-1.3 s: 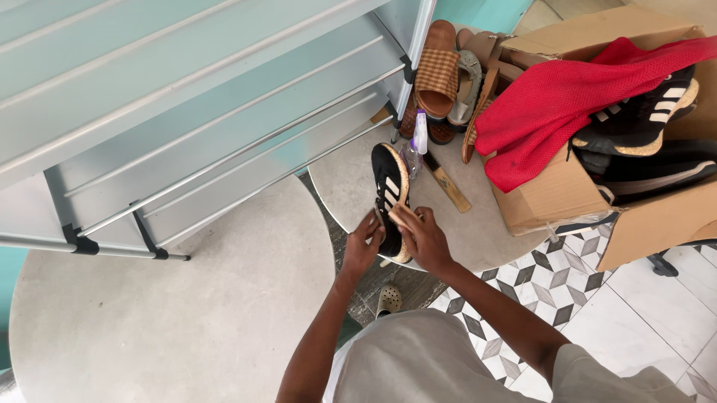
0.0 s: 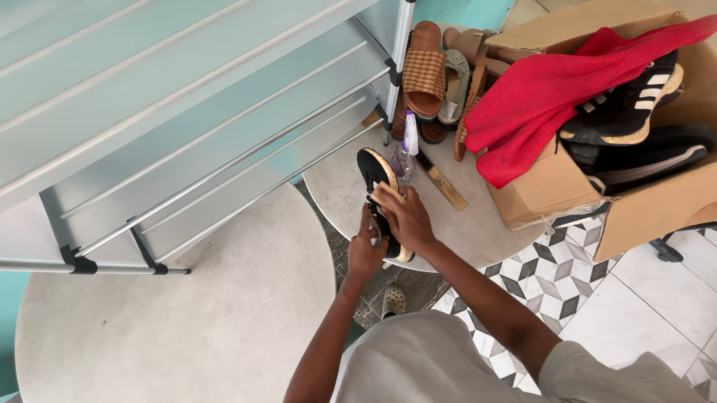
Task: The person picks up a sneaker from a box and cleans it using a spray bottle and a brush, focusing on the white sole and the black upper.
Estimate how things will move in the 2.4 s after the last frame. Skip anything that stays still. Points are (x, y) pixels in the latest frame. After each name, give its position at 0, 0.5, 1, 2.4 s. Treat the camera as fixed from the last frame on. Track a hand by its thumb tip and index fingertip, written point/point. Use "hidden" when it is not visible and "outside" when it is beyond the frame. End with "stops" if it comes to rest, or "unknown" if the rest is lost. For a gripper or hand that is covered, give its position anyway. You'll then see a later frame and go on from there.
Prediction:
small wooden brush: (388, 197) (374, 174) (372, 165) (374, 171)
right hand: (386, 209)/(382, 187) (371, 189)/(365, 169) (367, 177)/(361, 157) (372, 185)/(366, 159)

